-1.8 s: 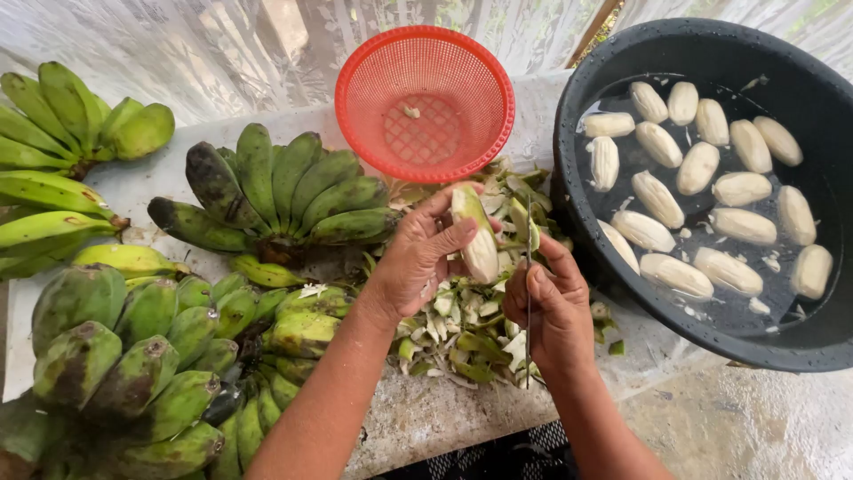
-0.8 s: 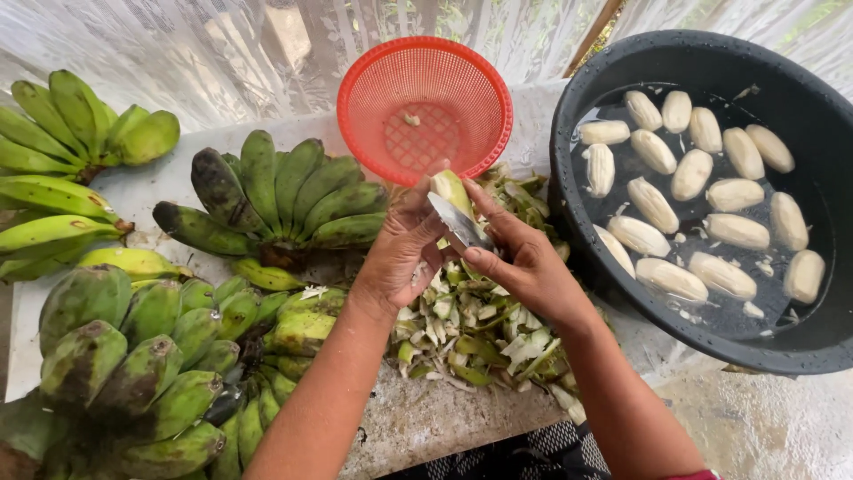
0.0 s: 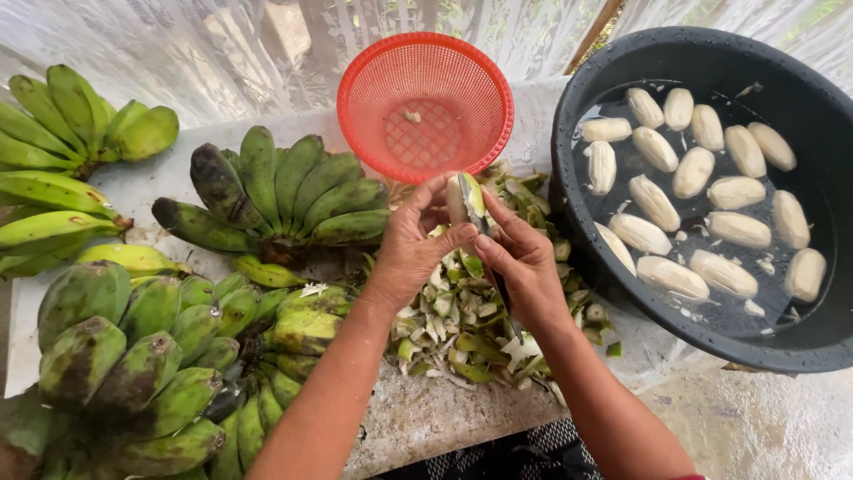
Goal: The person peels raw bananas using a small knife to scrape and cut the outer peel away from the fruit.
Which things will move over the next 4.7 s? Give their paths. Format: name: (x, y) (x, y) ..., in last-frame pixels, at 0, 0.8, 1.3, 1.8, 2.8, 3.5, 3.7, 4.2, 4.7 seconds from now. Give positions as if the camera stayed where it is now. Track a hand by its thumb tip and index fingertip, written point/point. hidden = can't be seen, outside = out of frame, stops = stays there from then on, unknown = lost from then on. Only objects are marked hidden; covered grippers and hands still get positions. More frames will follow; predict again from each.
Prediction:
small kitchen knife: (489, 256) (488, 249) (497, 249) (511, 245) (475, 258) (479, 234) (512, 256) (579, 244) (487, 269)
pale peeled banana: (462, 207) (462, 218) (464, 219) (466, 226) (445, 208) (453, 222) (457, 229) (424, 212) (417, 201)
left hand: (475, 230)/(462, 178) (471, 238)/(471, 189) (467, 235)/(463, 181) (466, 239)/(475, 188) (427, 193)/(445, 164) (437, 206)/(458, 181) (441, 210)/(465, 187) (408, 190)/(447, 171) (391, 178)/(424, 157)
right hand: (478, 241)/(484, 192) (481, 250)/(474, 199) (496, 231)/(474, 198) (520, 227)/(483, 204) (470, 285)/(480, 199) (484, 257)/(476, 209) (515, 242)/(483, 216) (609, 238)/(572, 220) (484, 292)/(507, 254)

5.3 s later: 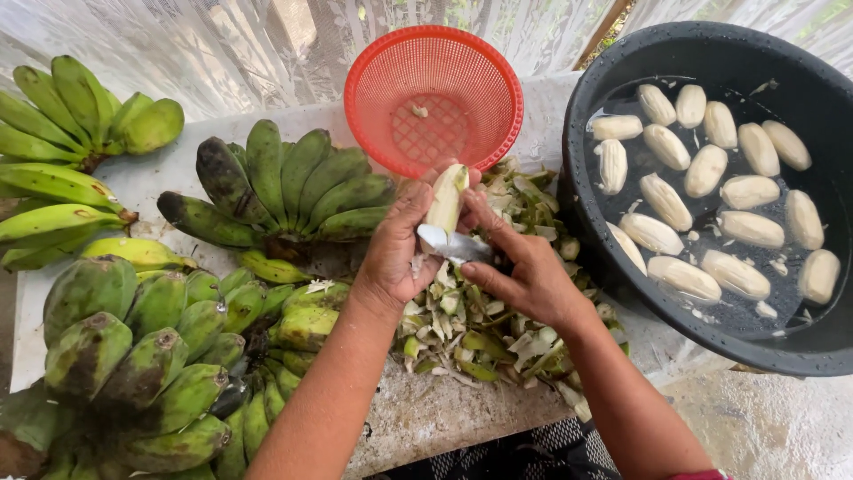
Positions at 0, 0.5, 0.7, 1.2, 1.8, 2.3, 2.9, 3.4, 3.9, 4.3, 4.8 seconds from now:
small kitchen knife: (469, 249) (505, 202) (539, 233) (472, 254) (542, 262) (513, 252) (521, 274) (511, 242) (493, 207) (447, 255) (451, 251)
pale peeled banana: (444, 205) (465, 232) (457, 221) (460, 213) (462, 226) (462, 235) (466, 253) (448, 209) (443, 212) stops
left hand: (424, 184)/(452, 162) (459, 206)/(483, 178) (442, 195)/(476, 170) (439, 195)/(471, 175) (454, 212)/(473, 186) (455, 221)/(467, 207) (461, 231)/(474, 222) (426, 187)/(455, 163) (432, 193)/(456, 165) (422, 189)/(446, 163) (413, 183)/(445, 165)
right hand: (462, 273)/(469, 189) (504, 223)/(496, 182) (549, 221)/(518, 196) (471, 278)/(513, 186) (529, 205)/(515, 172) (522, 258)/(494, 212) (525, 255)/(500, 238) (520, 246)/(503, 241) (497, 216)/(493, 221) (452, 268)/(458, 263) (461, 263)/(463, 250)

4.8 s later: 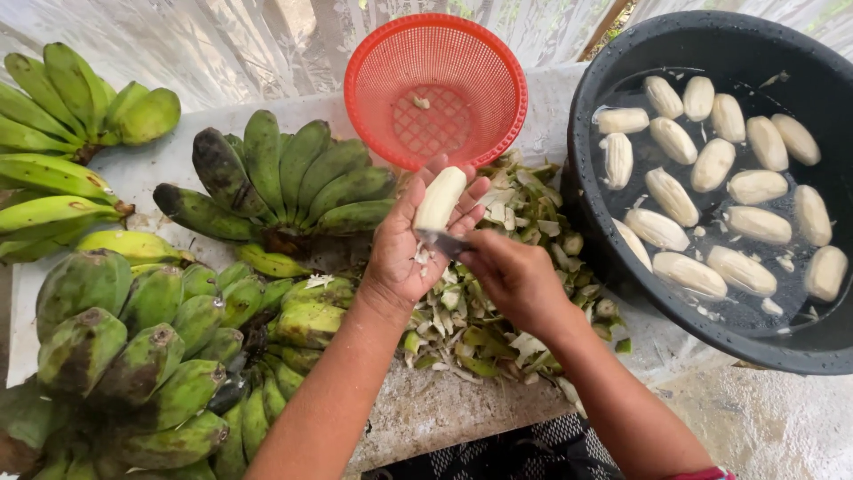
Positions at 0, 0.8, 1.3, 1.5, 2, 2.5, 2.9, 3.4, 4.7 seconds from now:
small kitchen knife: (450, 245) (454, 251) (497, 210) (491, 202) (447, 257) (450, 262) (496, 201) (456, 267) (452, 274)
pale peeled banana: (440, 201) (439, 204) (446, 210) (447, 212) (442, 211) (447, 213) (453, 223) (449, 223) (444, 225)
left hand: (411, 175)/(445, 157) (412, 181)/(436, 160) (412, 180)/(457, 165) (420, 181)/(458, 167) (421, 185)/(452, 168) (438, 191)/(455, 170) (442, 191)/(463, 176) (439, 192)/(462, 177) (393, 175)/(454, 174)
right hand: (461, 258)/(463, 244) (463, 262)/(470, 252) (503, 217)/(503, 234) (499, 210)/(498, 226) (458, 270)/(460, 265) (457, 274)/(461, 265) (506, 209)/(510, 229) (465, 280)/(468, 274) (463, 290)/(465, 280)

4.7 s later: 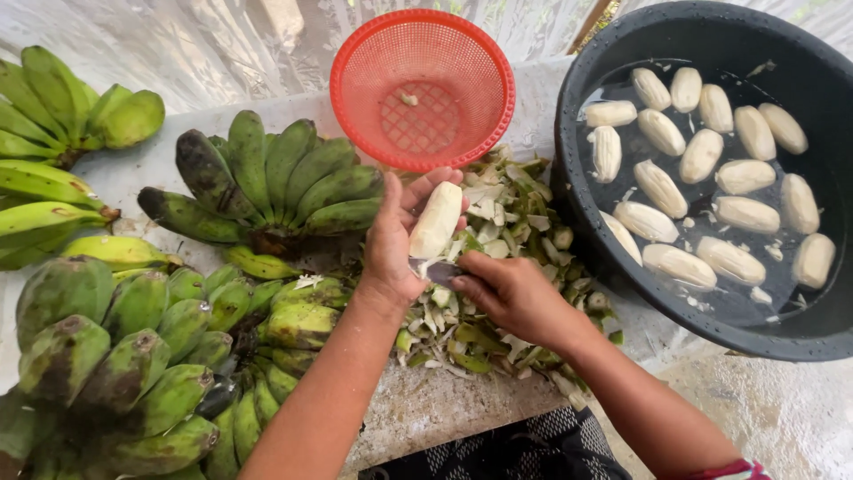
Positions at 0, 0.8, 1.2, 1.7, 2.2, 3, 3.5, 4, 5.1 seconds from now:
small kitchen knife: (444, 272) (448, 271) (511, 219) (468, 224) (489, 204) (456, 246) (466, 274) (515, 308) (513, 220)
pale peeled banana: (436, 223) (438, 220) (453, 206) (441, 218) (451, 223) (437, 213) (439, 210) (479, 220) (468, 235)
left hand: (383, 174)/(445, 171) (359, 176)/(449, 173) (431, 188)/(453, 161) (430, 192)/(454, 172) (446, 201)/(466, 173) (423, 190)/(441, 170) (419, 186)/(440, 165) (499, 240)/(445, 139) (463, 215)/(487, 194)
right hand: (454, 287)/(457, 277) (457, 286)/(464, 280) (518, 220)/(513, 235) (478, 238)/(484, 251) (497, 213)/(505, 229) (465, 261)/(474, 256) (472, 274)/(470, 289) (502, 293)/(487, 243) (517, 249)/(528, 189)

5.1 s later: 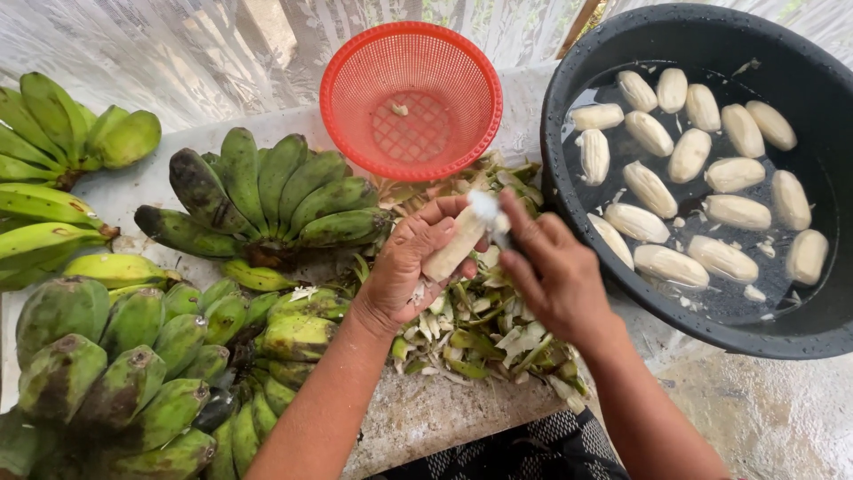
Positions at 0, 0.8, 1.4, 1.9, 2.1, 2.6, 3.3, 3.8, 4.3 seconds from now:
small kitchen knife: (498, 227) (643, 167) (349, 222) (344, 300) (348, 262) (346, 317) (515, 253) (537, 232) (456, 233)
pale peeled banana: (456, 243) (606, 193) (592, 187) (580, 182) stops
green unpeeled banana: (343, 227) (343, 227) (343, 227) (343, 227) (352, 220) (359, 234) (445, 203) (426, 204) (444, 211)
dark green banana bunch: (252, 196) (252, 196) (252, 196) (252, 196) (251, 199) (264, 213) (269, 203) stops
left hand: (447, 224)/(471, 202) (385, 177)/(387, 177) (335, 211)/(336, 152) (352, 197)/(328, 154) (344, 219)/(328, 154) (348, 222)/(342, 174) (446, 216)/(447, 178) (453, 234)/(435, 181) (452, 235)/(441, 193)
right hand: (503, 255)/(511, 195) (615, 188)/(637, 171) (343, 258)/(360, 208) (351, 319)/(368, 288) (351, 301)/(357, 236) (355, 334)/(369, 298) (482, 263)/(498, 203) (509, 252)/(512, 194) (467, 263)/(470, 217)

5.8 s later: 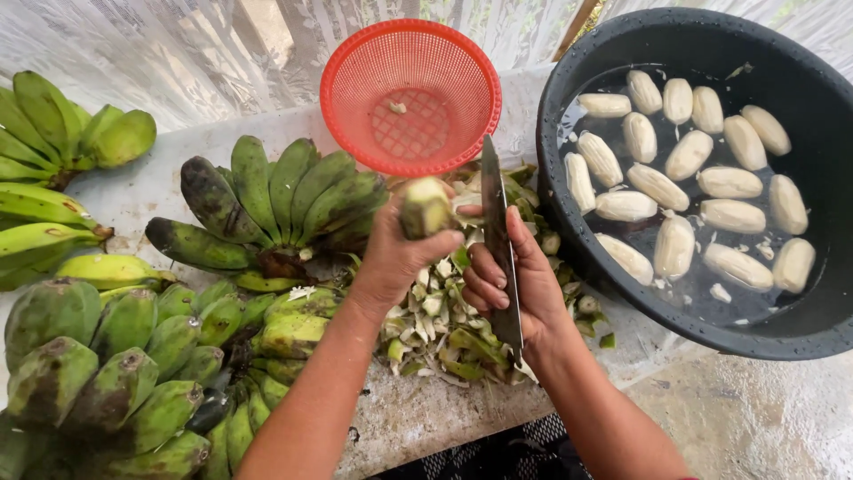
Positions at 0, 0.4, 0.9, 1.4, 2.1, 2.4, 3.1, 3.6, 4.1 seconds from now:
small kitchen knife: (500, 247) (512, 276) (486, 276) (449, 228) (448, 221) (452, 218) (512, 253) (487, 263) (488, 238)
green unpeeled banana: (426, 208) (388, 194) (407, 203) (417, 201) (417, 200) (416, 200) (436, 215) stops
left hand: (454, 233)/(444, 196) (384, 194)/(398, 165) (398, 201)/(408, 179) (400, 197)/(420, 186) (398, 199)/(420, 194) (411, 206)/(429, 188) (409, 194)/(439, 183) (411, 195)/(430, 182) (421, 202)/(420, 176)
right hand: (522, 214)/(471, 214) (541, 237)/(446, 255) (494, 261)/(463, 265) (447, 256)/(462, 190) (443, 244)/(462, 187) (464, 225)/(465, 197) (523, 251)/(473, 234) (480, 287)/(473, 232) (489, 259)/(484, 214)

